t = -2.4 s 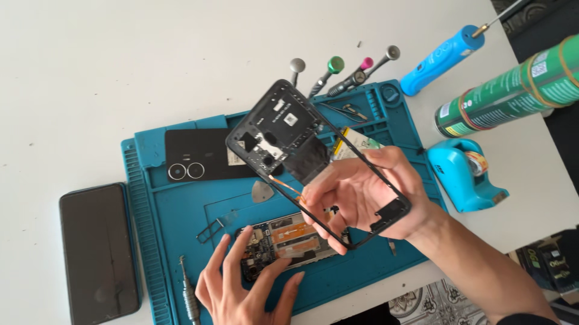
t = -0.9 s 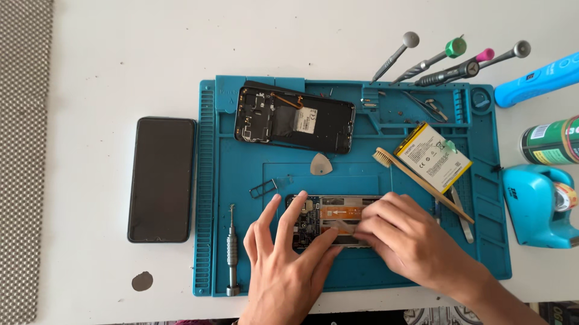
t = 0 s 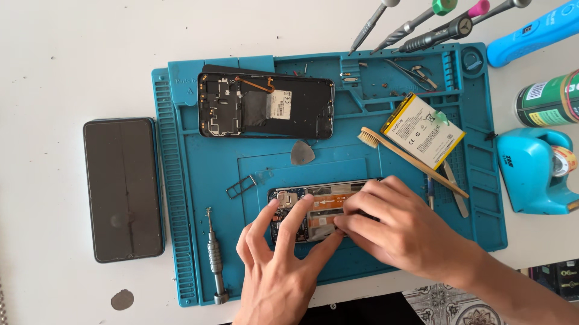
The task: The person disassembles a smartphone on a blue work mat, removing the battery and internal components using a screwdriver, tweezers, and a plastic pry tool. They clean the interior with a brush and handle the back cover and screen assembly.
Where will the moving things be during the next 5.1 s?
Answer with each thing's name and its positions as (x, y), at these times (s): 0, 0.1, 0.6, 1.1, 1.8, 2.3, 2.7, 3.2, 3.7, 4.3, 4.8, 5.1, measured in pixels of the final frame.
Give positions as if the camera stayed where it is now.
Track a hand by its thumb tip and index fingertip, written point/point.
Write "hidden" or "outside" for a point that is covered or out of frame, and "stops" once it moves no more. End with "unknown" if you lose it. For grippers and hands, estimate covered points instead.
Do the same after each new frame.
phone chassis with orange ribbon cable: (327, 212) (331, 212) (338, 209) stops
phone motherboard: (288, 208) (290, 205) (295, 208) (301, 204) (293, 206) (295, 206) (300, 204) stops
blue pry tool: (430, 191) (430, 191) (430, 191) (430, 191) (430, 191) (428, 195) (495, 239) (472, 234) (454, 217) (405, 247) (375, 232) (377, 209)
bamboo toothbrush: (413, 162) (413, 162) (413, 162) (413, 162) (413, 162) (406, 163) (412, 177) stops
left hand: (313, 253)/(338, 237) (316, 255)/(340, 237) (330, 259)/(334, 227) (334, 258)/(346, 227) (336, 254)/(352, 231) (348, 258)/(350, 228) (352, 258)/(346, 229) (351, 263)/(346, 234) (353, 262)/(347, 231) (353, 260)/(350, 229) (349, 256)/(351, 227) (348, 254)/(351, 230)
right hand: (345, 238)/(338, 222) (344, 230)/(344, 218) (373, 224)/(375, 214) (361, 204)/(359, 201) (447, 213)/(455, 205) (438, 242)/(441, 225) (484, 269)/(482, 253) (421, 231)/(429, 227) (416, 225)/(418, 228) (403, 251)/(387, 220) (394, 228)/(390, 223) (393, 213)/(390, 204)

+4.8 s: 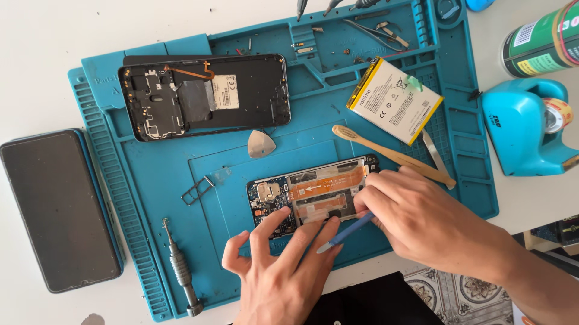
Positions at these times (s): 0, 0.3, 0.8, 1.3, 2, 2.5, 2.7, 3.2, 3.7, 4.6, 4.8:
phone chassis with orange ribbon cable: (315, 197) (316, 198) (316, 200) (320, 204) (323, 204) (319, 204) (320, 203) (328, 206) (343, 212) (301, 228) (295, 238)
phone motherboard: (270, 202) (271, 202) (269, 203) (270, 213) (269, 211) (266, 210) (268, 209) (275, 217) (290, 215) (266, 164) (266, 164)
blue pry tool: (351, 230) (353, 205) (373, 189) (329, 264) (403, 241) (358, 243) (364, 238) (358, 251) (418, 224) (373, 250) (358, 259)
left hand: (331, 250)/(329, 221) (330, 249)/(329, 224) (333, 251)/(329, 224) (336, 258)/(330, 242) (338, 256)/(331, 237) (339, 252)/(336, 216) (338, 253)/(335, 222) (315, 263)/(300, 248) (324, 301)/(212, 256) (339, 286)/(283, 191) (322, 280)/(279, 199)
right hand: (376, 215)/(371, 212) (374, 200)/(369, 192) (365, 189)/(375, 182) (348, 240)/(320, 219) (419, 218)/(402, 212) (370, 242)/(349, 211) (377, 241)/(349, 211) (370, 248)/(353, 222) (403, 252)/(376, 218) (361, 292)/(329, 248) (351, 298)/(329, 257)

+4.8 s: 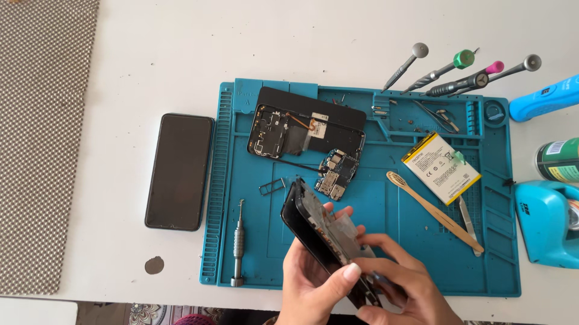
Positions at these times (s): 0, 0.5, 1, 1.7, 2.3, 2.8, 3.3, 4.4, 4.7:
phone chassis with orange ribbon cable: (333, 239) (322, 243) (316, 248) (328, 248) (330, 250) (343, 257) (345, 265) (357, 271) (358, 270)
phone display panel: (313, 244) (296, 252) (279, 256) (289, 256) (282, 256) (296, 261) (294, 254) (302, 258) (301, 256)
phone motherboard: (337, 175) (337, 175) (337, 175) (351, 197) (317, 236) (332, 241) (331, 242) (339, 245) (339, 243)
blue pry tool: (379, 278) (365, 290) (360, 159) (401, 204) (323, 271) (331, 278) (351, 282) (353, 245) (349, 246)
left hand: (354, 266)/(328, 205) (341, 273)/(318, 213) (328, 263)/(310, 213) (342, 273)/(313, 211) (319, 248)/(324, 216) (309, 239)/(345, 223) (314, 246)/(351, 228) (328, 255)/(364, 234) (332, 259)/(367, 236)
right hand: (366, 307)/(353, 270) (352, 312)/(350, 268) (346, 192)/(354, 147) (379, 208)/(390, 198) (336, 279)/(341, 254) (338, 292)/(338, 263) (350, 291)/(355, 255) (341, 281)/(360, 240) (334, 277)/(362, 239)

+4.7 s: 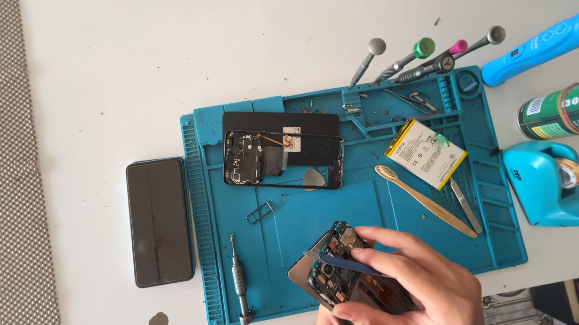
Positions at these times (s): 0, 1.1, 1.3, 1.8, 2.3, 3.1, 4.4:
phone chassis with orange ribbon cable: (364, 283) (363, 279) (368, 285) (382, 296) (378, 299) (443, 279) (443, 242)
phone display panel: (306, 277) (314, 273) (318, 277) (337, 285) (333, 289) (334, 272) (315, 254)
phone motherboard: (339, 261) (346, 253) (351, 258) (370, 263) (372, 266) (473, 239) (478, 204)
blue pry tool: (349, 265) (360, 259) (361, 246) (386, 241) (380, 231) (474, 167) (521, 162)
left hand: (336, 275)/(367, 240) (346, 294)/(378, 248) (354, 297)/(387, 248) (370, 307)/(401, 250) (376, 314)/(404, 249) (327, 275)/(349, 218) (298, 248)/(312, 224)
right hand: (341, 301)/(361, 254) (379, 276)/(367, 248) (379, 275)/(370, 237) (387, 282)/(371, 240) (382, 260)/(378, 246) (456, 219)/(451, 213) (496, 192)/(492, 183)

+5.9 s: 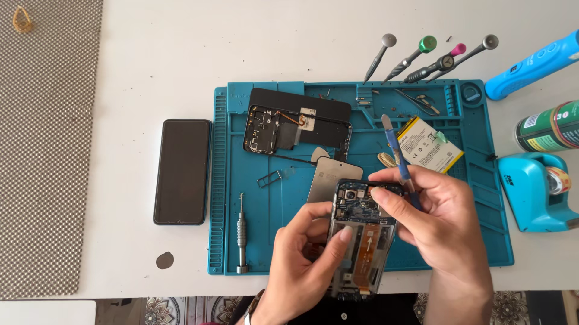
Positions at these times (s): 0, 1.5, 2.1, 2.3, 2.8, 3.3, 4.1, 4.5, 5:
phone chassis with orange ribbon cable: (364, 241) (292, 278) (170, 285) (162, 292) (188, 291) (185, 287) (169, 278) (160, 281) (163, 282)
phone motherboard: (366, 203) (283, 245) (134, 249) (129, 255) (170, 254) (170, 253) hidden hidden hidden
blue pry tool: (399, 158) (410, 194) (394, 187) stops
gray precision screwdriver: (242, 232) (242, 232) (242, 232) (242, 232) (242, 232) (272, 229) hidden hidden (296, 215)
left hand: (349, 233)/(345, 213) (277, 252)/(277, 236) (134, 256)/(146, 265) (127, 264)/(140, 271) (163, 259)/(179, 250) (164, 259)/(179, 253) (153, 265)/(166, 250) (144, 270)/(157, 251) (147, 271)/(157, 252)
right hand: (381, 194)/(374, 182) (410, 200)/(414, 188) (285, 277)/(284, 266) (251, 288)/(232, 268) (246, 258)/(268, 252) (270, 229)/(279, 224) (256, 212)/(262, 207) (273, 229)/(269, 211) (306, 224)/(294, 214)

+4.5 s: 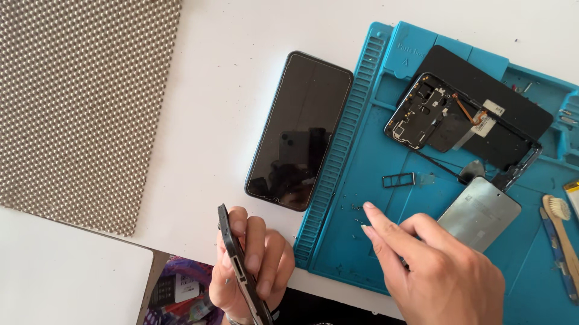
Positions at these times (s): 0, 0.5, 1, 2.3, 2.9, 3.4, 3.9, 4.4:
phone chassis with orange ribbon cable: (243, 275) (244, 274) (248, 278) (312, 251) (410, 310) outside outside outside
phone motherboard: hidden hidden hidden (288, 220) (411, 266) (496, 293) (533, 308) (538, 305)
gray precision screwdriver: hidden (452, 263) (418, 260) (459, 239) outside outside outside outside
left hand: (226, 255)/(240, 227) (227, 254)/(238, 227) (230, 254)/(240, 229) (287, 229)/(276, 215) (403, 275)/(393, 252) (487, 312)/(468, 276) outside/(502, 289) outside/(506, 286)
right hand: (374, 238)/(371, 210) (439, 264)/(435, 250) (407, 267)/(401, 257) (432, 228)/(433, 213) outside/(560, 287) outside/(577, 296) outside outside

